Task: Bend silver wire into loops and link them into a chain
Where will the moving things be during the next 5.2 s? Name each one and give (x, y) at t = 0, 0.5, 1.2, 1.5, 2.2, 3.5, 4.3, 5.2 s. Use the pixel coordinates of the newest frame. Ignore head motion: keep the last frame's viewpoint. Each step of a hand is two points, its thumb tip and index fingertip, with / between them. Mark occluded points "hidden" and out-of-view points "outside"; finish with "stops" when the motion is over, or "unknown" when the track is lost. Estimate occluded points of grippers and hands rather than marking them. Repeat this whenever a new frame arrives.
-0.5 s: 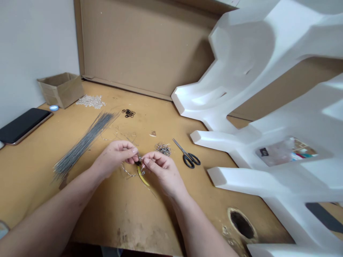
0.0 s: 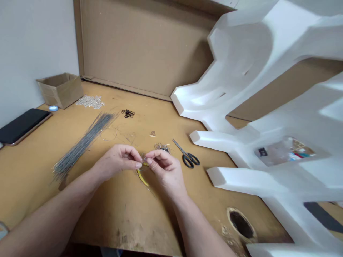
silver wire link chain: (143, 163) (141, 163) (137, 159) stops
left hand: (142, 164)/(140, 161) (142, 162)/(140, 160) (140, 156)/(137, 157) (142, 159)/(139, 160) (141, 157)/(137, 157) (140, 155)/(136, 154) (142, 156)/(138, 155) (140, 153)/(136, 156)
right hand: (146, 159)/(146, 158) (144, 160)/(144, 156) (140, 162)/(139, 160) (139, 161)/(140, 166) (142, 159)/(143, 167) (143, 156)/(144, 164) (143, 156)/(142, 162) (143, 158)/(143, 162)

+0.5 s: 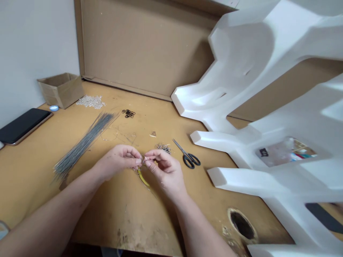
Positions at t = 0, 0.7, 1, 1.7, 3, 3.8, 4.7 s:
left hand: (143, 163)/(141, 160) (141, 157)/(138, 158) (143, 159)/(140, 160) (142, 158)/(138, 157) (141, 155)/(137, 154) (143, 156)/(139, 155) (141, 154)/(137, 156)
right hand: (145, 160)/(145, 156) (141, 162)/(140, 160) (140, 161)/(141, 166) (143, 159)/(144, 167) (144, 156)/(145, 165) (144, 156)/(143, 163) (144, 158)/(144, 162)

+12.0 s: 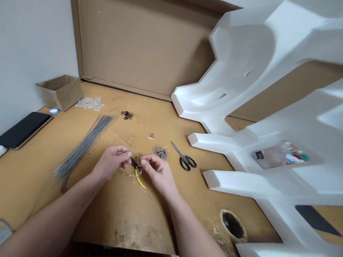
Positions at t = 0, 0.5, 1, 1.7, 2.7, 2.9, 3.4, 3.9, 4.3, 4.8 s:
right hand: (141, 160)/(141, 163) (143, 159)/(141, 160) (141, 160)/(142, 165) (141, 160)/(143, 167) (135, 169)/(138, 163) (140, 165)/(138, 164) (143, 157)/(141, 161) (145, 157)/(143, 159) stops

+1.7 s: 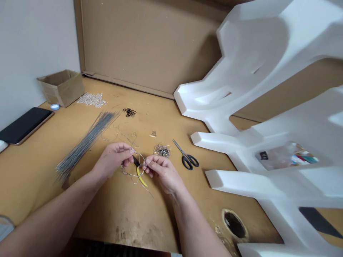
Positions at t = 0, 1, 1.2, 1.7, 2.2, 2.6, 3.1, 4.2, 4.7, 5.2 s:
left hand: (136, 151)/(133, 155) (138, 149)/(135, 159) (138, 149)/(135, 158) (136, 148)/(135, 156) (138, 150)/(137, 156) (137, 151)/(135, 156) (137, 149)/(136, 155) (136, 156)/(136, 157) stops
right hand: (144, 159)/(145, 166) (137, 167)/(140, 162) (143, 163)/(141, 162) (146, 156)/(144, 159) (148, 155)/(146, 157) (148, 155)/(147, 156) (148, 154)/(148, 156) (147, 156)/(146, 158) stops

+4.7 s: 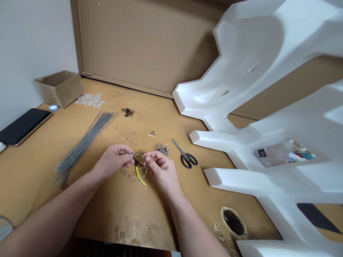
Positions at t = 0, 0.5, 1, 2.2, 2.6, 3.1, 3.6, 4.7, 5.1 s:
right hand: (145, 156)/(144, 158) (145, 155)/(145, 157) (139, 160)/(139, 159) (146, 156)/(146, 160) (141, 159)/(142, 159) (146, 156)/(147, 162) (144, 156)/(145, 162) (145, 157)/(147, 163) (143, 159)/(144, 160)

